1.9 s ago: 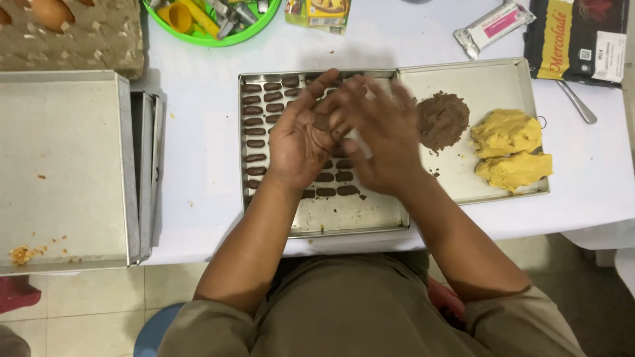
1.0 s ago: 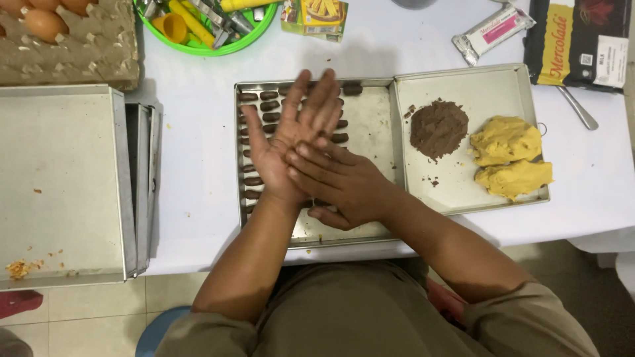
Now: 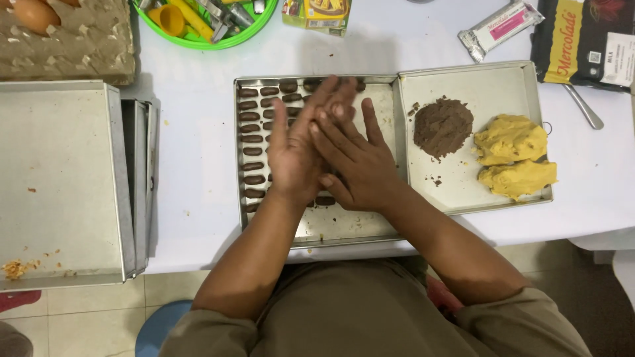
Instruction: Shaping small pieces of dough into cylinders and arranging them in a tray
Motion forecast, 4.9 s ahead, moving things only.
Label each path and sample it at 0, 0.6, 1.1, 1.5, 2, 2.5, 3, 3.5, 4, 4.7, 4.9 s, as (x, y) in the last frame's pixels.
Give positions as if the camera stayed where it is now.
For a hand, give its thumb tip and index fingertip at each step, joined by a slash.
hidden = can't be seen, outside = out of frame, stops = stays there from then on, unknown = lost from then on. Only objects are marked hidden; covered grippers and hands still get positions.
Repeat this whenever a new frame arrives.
left hand: (268, 106)/(334, 74) (263, 106)/(339, 75) (234, 112)/(300, 65) (227, 110)/(299, 65) (227, 111)/(301, 63) (230, 111)/(302, 62) (235, 106)/(305, 66) (278, 98)/(354, 86) (285, 100)/(358, 88) (279, 101)/(358, 87) (279, 100)/(357, 86)
right hand: (316, 179)/(308, 128) (320, 184)/(317, 130) (315, 187)/(307, 138) (315, 206)/(294, 162) (311, 194)/(297, 151) (312, 201)/(298, 155) (309, 194)/(303, 147) (321, 175)/(316, 140) (321, 173)/(323, 143) stops

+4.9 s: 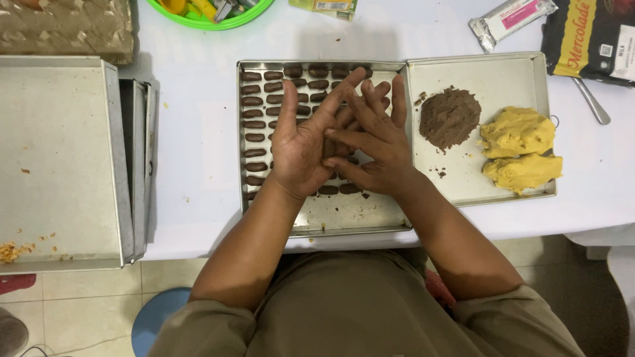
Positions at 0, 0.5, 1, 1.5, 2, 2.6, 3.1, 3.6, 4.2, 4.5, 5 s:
small brown dough piece: (328, 148) (328, 147) (314, 135) (317, 134) (320, 134) (362, 98) (366, 89) (360, 90) (367, 85) stops
left hand: (285, 81)/(367, 70) (285, 82)/(365, 69) (250, 89)/(322, 52) (249, 91)/(319, 51) (246, 95)/(318, 50) (229, 101)/(295, 46) (221, 104)/(290, 50) (224, 104)/(294, 53) (226, 102)/(295, 51) (262, 98)/(317, 65) (203, 115)/(235, 82)
right hand: (325, 158)/(326, 129) (325, 157)/(328, 133) (323, 161)/(323, 110) (315, 191)/(301, 146) (326, 149)/(325, 114) (356, 104)/(363, 95) (369, 91)/(365, 79) (361, 91)/(365, 85) (375, 91)/(377, 74) (475, 119)/(446, 139) unknown

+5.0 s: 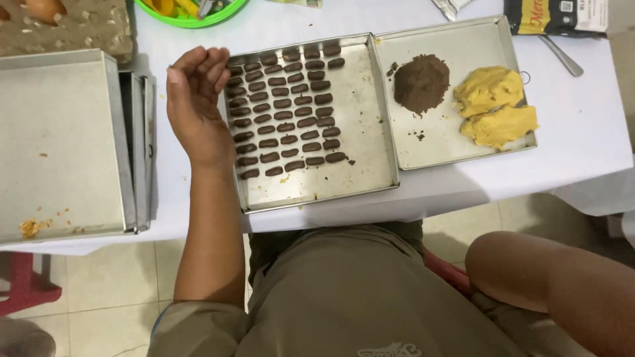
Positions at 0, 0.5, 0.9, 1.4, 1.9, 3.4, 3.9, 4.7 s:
left hand: (172, 74)/(201, 52) (162, 115)/(202, 88) (158, 104)/(202, 80) (155, 86)/(198, 65) (156, 92)/(198, 69) (161, 88)/(202, 69) stops

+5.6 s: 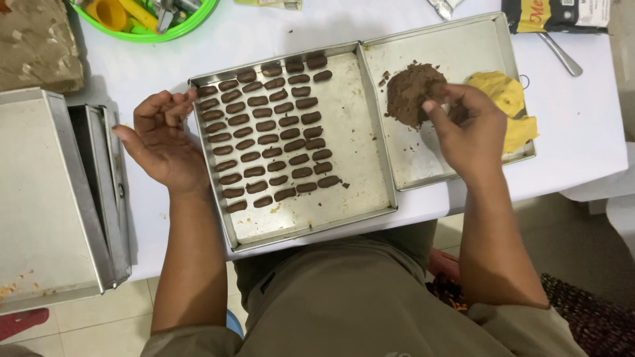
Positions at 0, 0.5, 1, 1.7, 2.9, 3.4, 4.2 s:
small brown dough piece: (437, 94) (280, 131) hidden hidden hidden hidden hidden
left hand: (117, 133)/(166, 99) (217, 73)/(306, 64) (204, 70)/(273, 75) (207, 110)/(281, 80) (256, 95)/(315, 82) (213, 104)/(281, 75) (186, 111)/(247, 69)
right hand: (427, 105)/(435, 90) (273, 139)/(276, 121) (265, 150)/(253, 123) (287, 158)/(274, 139) (290, 151)/(284, 136) (292, 200)/(264, 147) (297, 204)/(262, 169)

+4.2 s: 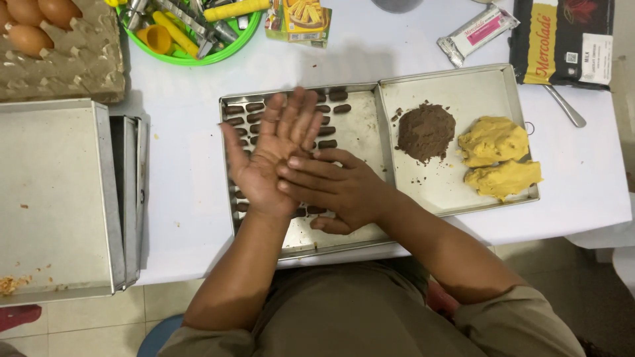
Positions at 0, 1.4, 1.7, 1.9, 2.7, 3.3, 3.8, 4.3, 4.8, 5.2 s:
small brown dough piece: hidden hidden hidden hidden (314, 160) (334, 144) (337, 145) (338, 146) (336, 146) hidden
left hand: (222, 129)/(281, 98) (215, 132)/(284, 85) (218, 133)/(285, 87) (217, 133)/(284, 87) (263, 118)/(329, 104) (318, 129)/(337, 127) (331, 140)/(341, 138) (332, 139)/(345, 138) (325, 131)/(340, 131) (249, 117)/(315, 90)
right hand: (311, 223)/(282, 187) (307, 229)/(280, 190) (308, 216)/(282, 176) (307, 187)/(294, 146) (314, 169)/(309, 139) (328, 153)/(332, 122) (333, 149)/(334, 127) (336, 146)/(334, 130) (329, 153)/(339, 118) (310, 165)/(305, 145)

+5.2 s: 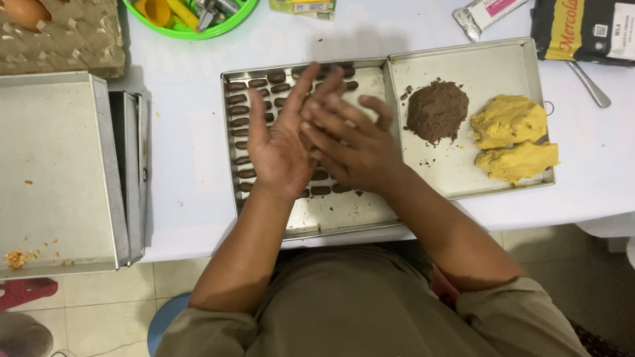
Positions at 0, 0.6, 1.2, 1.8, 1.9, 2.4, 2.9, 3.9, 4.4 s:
small brown dough piece: hidden hidden (298, 135) (310, 139) (311, 139) (361, 87) (349, 97) stops
left hand: (247, 94)/(317, 64) (217, 109)/(284, 55) (219, 108)/(288, 59) (238, 121)/(306, 69) (240, 122)/(304, 68) (268, 104)/(271, 80) (184, 93)/(160, 77) (189, 93)/(169, 76) (183, 101)/(165, 76)
right hand: (312, 145)/(306, 124) (304, 198)/(278, 162) (311, 165)/(298, 120) (309, 146)/(308, 132) (310, 143)/(308, 135) (358, 97)/(363, 86) (347, 101)/(348, 90) (384, 102)/(372, 91) (442, 150)/(460, 126)

